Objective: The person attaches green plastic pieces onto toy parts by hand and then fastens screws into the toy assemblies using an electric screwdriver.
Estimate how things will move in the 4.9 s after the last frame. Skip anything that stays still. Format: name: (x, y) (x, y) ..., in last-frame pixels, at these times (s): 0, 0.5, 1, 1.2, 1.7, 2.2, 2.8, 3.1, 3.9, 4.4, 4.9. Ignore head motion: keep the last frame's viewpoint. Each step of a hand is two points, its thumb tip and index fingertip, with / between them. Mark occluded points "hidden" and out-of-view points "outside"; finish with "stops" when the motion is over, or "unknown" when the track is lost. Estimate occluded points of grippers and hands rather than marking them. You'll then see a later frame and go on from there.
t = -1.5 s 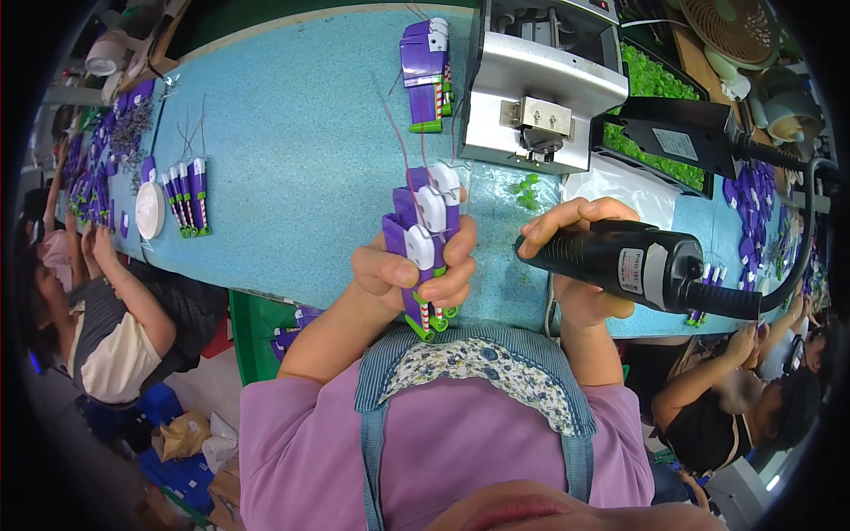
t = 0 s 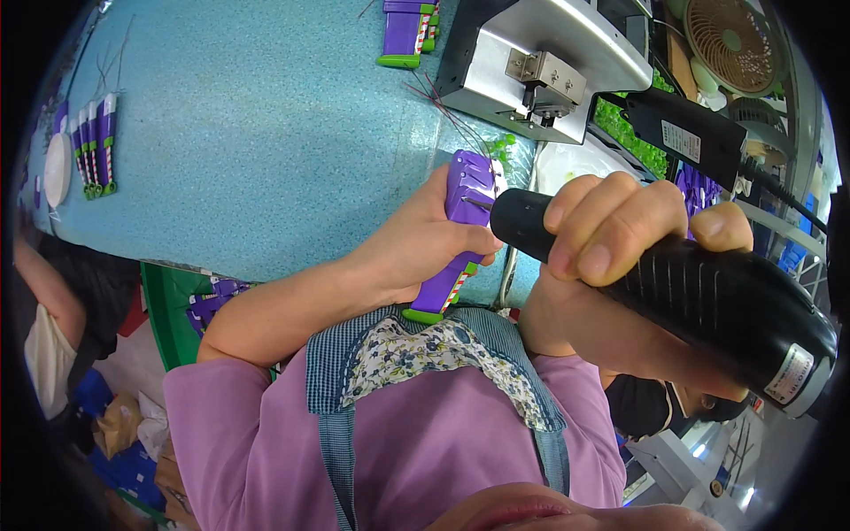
black electric screwdriver: (671, 285) (686, 278) (666, 259) (656, 253) (633, 241) (620, 211) (617, 223) (623, 233) (639, 242) (746, 178) (693, 245)
bunch of purple toy parts with wires: (458, 236) (441, 223) (374, 147) (338, 4) outside outside stops
bunch of purple toy parts with wires: (100, 146) (100, 146) (100, 146) (100, 146) (100, 146) (85, 140) (197, 128) (196, 132) (211, 157) (389, 192) (453, 227)
left hand: (500, 241)/(492, 193) (478, 227)/(477, 187) (326, 109)/(407, 72) outside outside (126, 120)/(81, 127) (222, 117)/(164, 88) (186, 98)/(159, 61) (229, 167)/(211, 121) (425, 193)/(410, 151) (503, 235)/(486, 186)
right hand: (735, 417)/(732, 211) (752, 404)/(778, 227) (701, 321)/(669, 203) (683, 303)/(636, 205) (681, 277)/(637, 191) (693, 244)/(628, 152) (684, 259)/(615, 165) (683, 275)/(617, 182) (695, 286)/(634, 185) (775, 300)/(767, 95) (724, 370)/(712, 144)

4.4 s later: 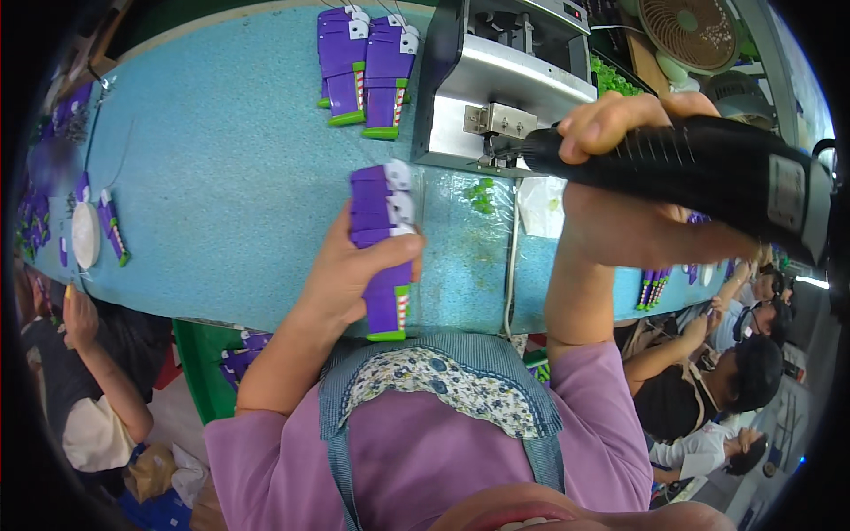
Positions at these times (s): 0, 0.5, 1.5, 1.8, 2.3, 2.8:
black electric screwdriver: (684, 166) (632, 247) (613, 253) (607, 240) (633, 244) (603, 240)
bunch of purple toy parts with wires: (385, 246) (445, 266) (443, 257) (443, 253) (436, 245) (441, 244)
left hand: (415, 243)/(400, 207) (487, 268)/(471, 227) (477, 268)/(459, 208) (476, 258)/(456, 203) (471, 251)/(451, 209) (474, 248)/(451, 201)
right hand: (750, 274)/(682, 76) (699, 355)/(622, 152) (701, 364)/(626, 177) (709, 350)/(631, 144) (748, 351)/(674, 144) (722, 344)/(632, 133)

